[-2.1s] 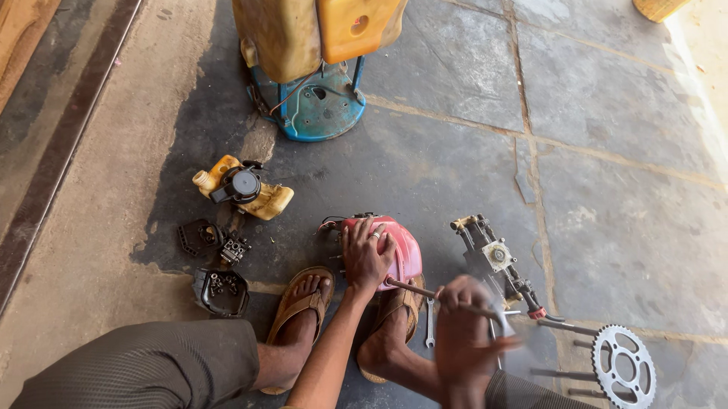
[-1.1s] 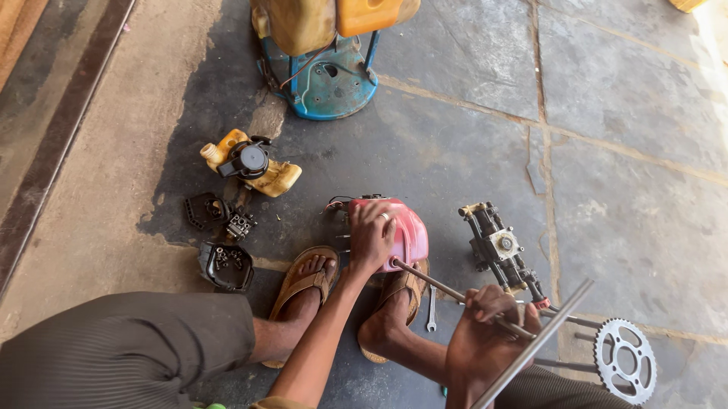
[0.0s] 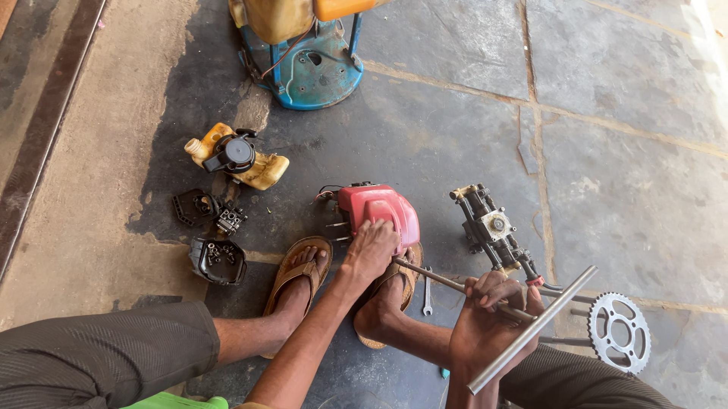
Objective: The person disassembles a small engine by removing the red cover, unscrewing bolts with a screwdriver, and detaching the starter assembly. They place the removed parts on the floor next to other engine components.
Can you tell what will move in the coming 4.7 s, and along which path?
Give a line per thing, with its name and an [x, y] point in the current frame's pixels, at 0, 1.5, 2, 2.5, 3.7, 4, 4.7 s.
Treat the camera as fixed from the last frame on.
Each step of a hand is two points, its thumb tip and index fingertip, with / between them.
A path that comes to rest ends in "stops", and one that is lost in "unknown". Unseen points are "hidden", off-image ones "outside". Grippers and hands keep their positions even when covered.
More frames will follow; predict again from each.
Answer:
red plastic engine cover: [381, 212] [377, 225] [383, 219] [389, 222] [414, 231] [414, 231] [439, 150]
long steel T-handle socket wrench: [472, 292] [460, 298] [488, 305] [470, 326] [404, 350] [398, 351] [407, 345]
left hand: [385, 245]/[389, 241] [243, 255]/[235, 244] [373, 250]/[349, 212] [387, 249]/[358, 242] [385, 242]/[378, 241] [398, 239]/[392, 242] [422, 181]/[418, 183]
right hand: [542, 300]/[494, 308] [524, 284]/[485, 307] [591, 315]/[536, 311] [553, 301]/[511, 292] [446, 290]/[431, 293] [443, 295]/[430, 296] [470, 307]/[453, 307]

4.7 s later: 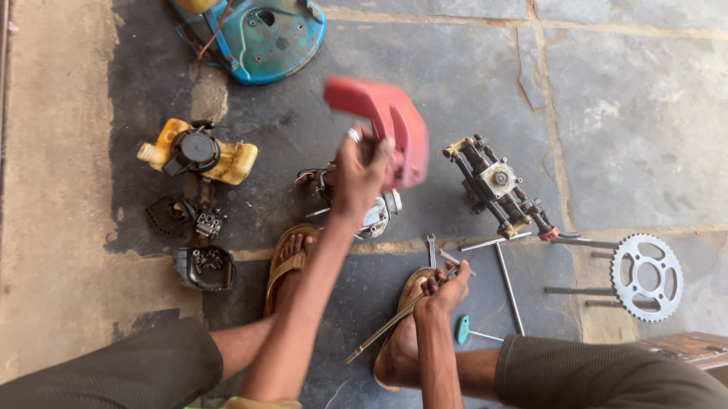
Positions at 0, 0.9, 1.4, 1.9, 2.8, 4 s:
red plastic engine cover: [384, 123] [333, 95] [335, 111] stops
small metal engine block: [373, 208] [373, 208] [350, 196] [361, 207] [360, 199] [345, 202]
long steel T-handle socket wrench: [407, 308] [403, 294] [410, 299] [439, 278] [714, 325] [477, 354]
left hand: [392, 141]/[389, 143] [354, 139]/[354, 133] [383, 232]/[379, 172] [371, 250]/[389, 194] [345, 222]/[376, 195] [356, 197]/[321, 185]
right hand: [468, 261]/[450, 263] [453, 248]/[436, 251] [463, 258]/[446, 259] [469, 251]/[457, 254] [536, 297]/[520, 287] [423, 397]/[429, 396]

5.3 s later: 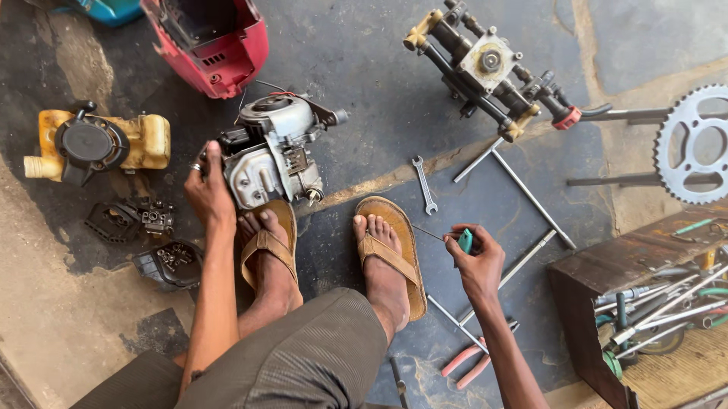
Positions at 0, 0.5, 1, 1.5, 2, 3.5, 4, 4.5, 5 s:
small metal engine block: [273, 151] [272, 153] [274, 148] [272, 147] [266, 140] [237, 164] [268, 183] [266, 173] [263, 172]
teal T-handle screwdriver: [463, 241] [408, 232] [323, 191] [294, 193] [268, 186] [265, 202] [276, 247] [276, 240] [266, 241]
left hand: [211, 145]/[216, 154] [209, 150]/[211, 157] [235, 125]/[230, 125] [229, 126]/[230, 135] [231, 130]/[233, 136] [214, 187]/[212, 179] [294, 211]/[302, 209] [294, 203]/[300, 199] [291, 204]/[297, 197]
right hand: [449, 240]/[452, 231] [397, 237]/[388, 234] [310, 192]/[300, 187] [299, 193]/[308, 189] [278, 193]/[279, 184] [293, 232]/[263, 227] [295, 257]/[266, 234] [295, 261]/[279, 254] [279, 253]/[271, 248]

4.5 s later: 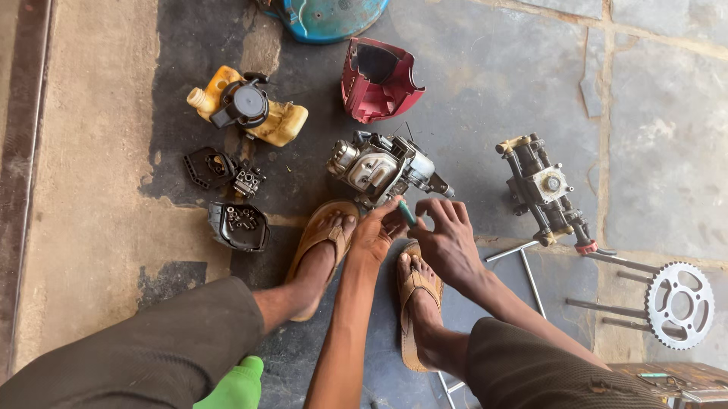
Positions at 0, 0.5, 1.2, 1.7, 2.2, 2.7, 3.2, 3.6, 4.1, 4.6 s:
teal T-handle screwdriver: [406, 212] [404, 209] [413, 210] [408, 220] [408, 224] [409, 227] [407, 228] [413, 222] [408, 223] [409, 230]
left hand: [395, 200]/[397, 200] [395, 199]/[398, 197] [395, 197]/[396, 196] [396, 197]/[401, 196] [403, 196]/[402, 198] [398, 197]/[409, 199] [400, 203]/[403, 203] [397, 199]/[402, 200] [402, 204]/[404, 205] [397, 203]/[412, 204]
right hand: [412, 235]/[406, 223] [408, 222]/[407, 215] [412, 226]/[407, 204] [437, 236]/[431, 222] [433, 241]/[432, 225] [411, 229]/[437, 203] [426, 219]/[440, 207] [414, 231]/[422, 219] [424, 227]/[424, 216] [427, 226]/[435, 223]

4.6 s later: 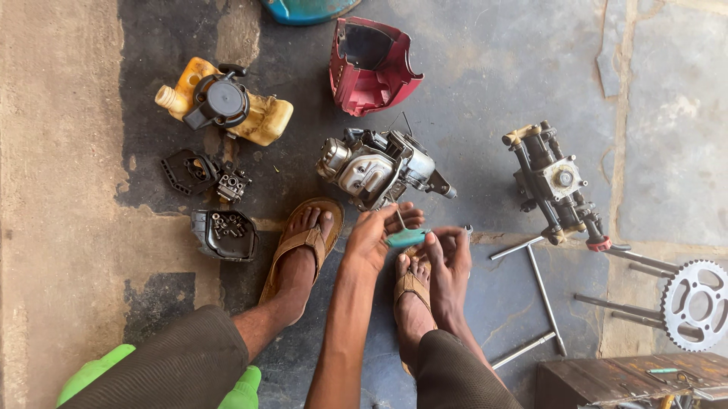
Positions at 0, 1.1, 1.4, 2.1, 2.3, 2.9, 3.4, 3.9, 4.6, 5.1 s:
teal T-handle screwdriver: [406, 236] [409, 229] [410, 228] [409, 234] [410, 233] [404, 243] [397, 249] [366, 242] [387, 241] [402, 207]
left hand: [393, 205]/[410, 206] [393, 204]/[409, 204] [404, 207]/[400, 210] [395, 209]/[403, 214] [397, 207]/[410, 215] [397, 210]/[409, 212] [393, 212]/[405, 215] [343, 186]/[360, 184] [344, 188]/[364, 180] [347, 187]/[358, 189]
right hand: [426, 234]/[434, 230] [404, 244]/[430, 221] [411, 248]/[420, 213] [425, 236]/[421, 224] [408, 254]/[415, 232] [437, 244]/[444, 233] [396, 218]/[397, 194] [404, 215]/[407, 210] [285, 260]/[271, 242] [388, 203]/[377, 205]

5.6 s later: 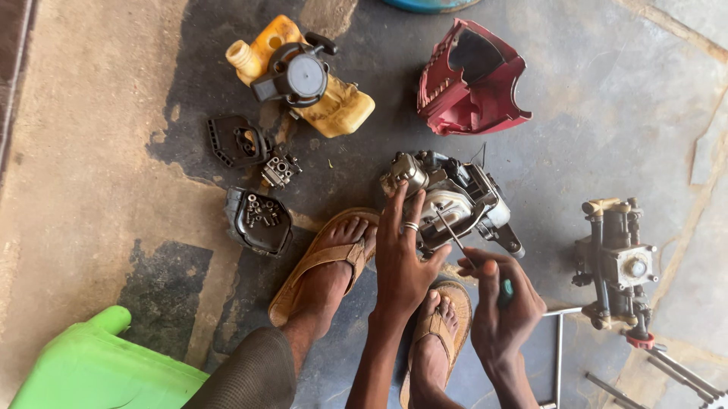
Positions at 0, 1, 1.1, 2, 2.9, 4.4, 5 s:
small metal engine block: [450, 200] [450, 189] [448, 191] [454, 187] [463, 191] [472, 202] [479, 232]
teal T-handle screwdriver: [498, 286] [466, 259] [459, 262] [456, 231] [467, 231] [468, 237] [452, 234]
left hand: [449, 247]/[419, 188] [455, 233]/[429, 162] [454, 232]/[430, 163] [456, 225]/[439, 158] [469, 226]/[442, 165] [460, 221]/[478, 213] [461, 230]/[466, 219]
right hand: [487, 258]/[473, 263] [457, 238]/[471, 258] [454, 234]/[467, 263] [460, 258]/[467, 258] [473, 232]/[474, 250] [570, 315]/[552, 279] outside/[574, 363]

